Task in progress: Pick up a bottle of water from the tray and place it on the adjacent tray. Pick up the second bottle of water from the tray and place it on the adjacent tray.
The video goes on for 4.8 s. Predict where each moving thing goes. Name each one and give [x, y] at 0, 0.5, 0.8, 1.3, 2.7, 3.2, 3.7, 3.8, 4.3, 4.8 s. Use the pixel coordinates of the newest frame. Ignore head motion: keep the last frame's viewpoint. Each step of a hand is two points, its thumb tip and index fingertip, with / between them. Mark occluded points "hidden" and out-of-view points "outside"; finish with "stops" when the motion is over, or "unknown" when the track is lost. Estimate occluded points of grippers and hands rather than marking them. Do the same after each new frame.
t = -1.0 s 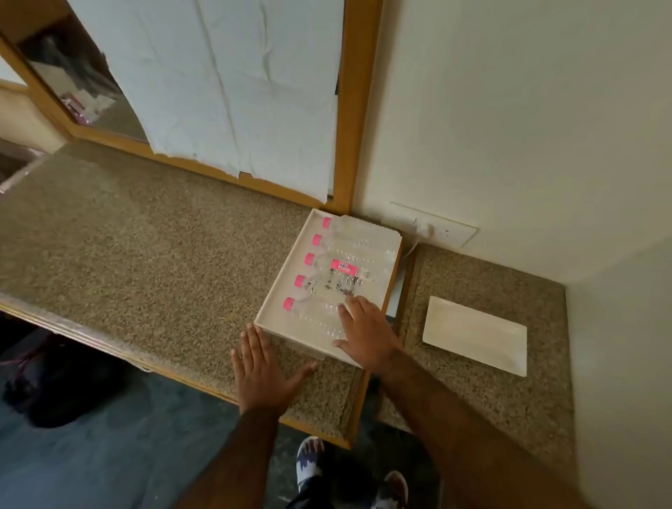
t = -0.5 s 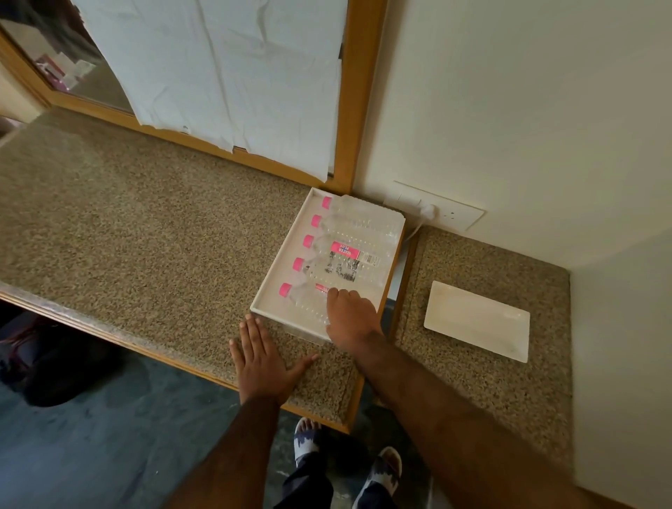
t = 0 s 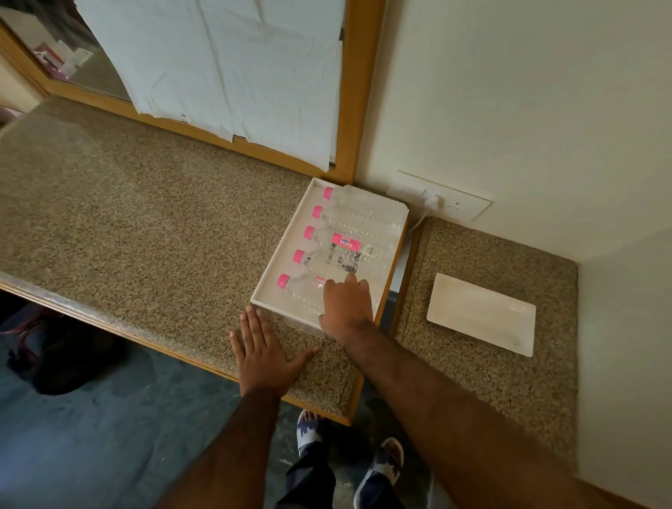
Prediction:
clear water bottle with pink cap: [317, 292] [368, 268] [494, 254] [568, 296] [537, 314] stops
left hand: [316, 345]/[255, 311] [308, 320]/[250, 280] [397, 302]/[355, 239] [467, 381]/[434, 306] [459, 390]/[420, 329] [445, 330]/[410, 266] [317, 306]/[252, 271] [307, 326]/[241, 295] [316, 349]/[254, 323] [315, 348]/[252, 322]
right hand: [322, 311]/[330, 292] [357, 288]/[374, 266] [477, 281]/[491, 250] [544, 320]/[563, 280] [525, 342]/[543, 305] [459, 335]/[462, 298] [365, 289]/[373, 245] [354, 291]/[363, 251] [342, 287]/[350, 260] [348, 288]/[344, 269]

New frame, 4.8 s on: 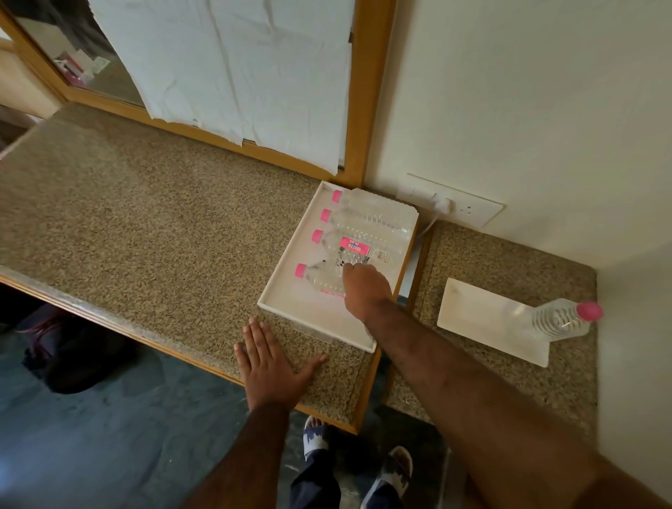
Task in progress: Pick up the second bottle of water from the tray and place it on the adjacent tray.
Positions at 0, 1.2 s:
clear water bottle with pink cap: [335, 279] [491, 279]
left hand: [322, 354]/[259, 326] [475, 389]/[434, 311]
right hand: [356, 293]/[352, 274] [483, 301]/[499, 270]

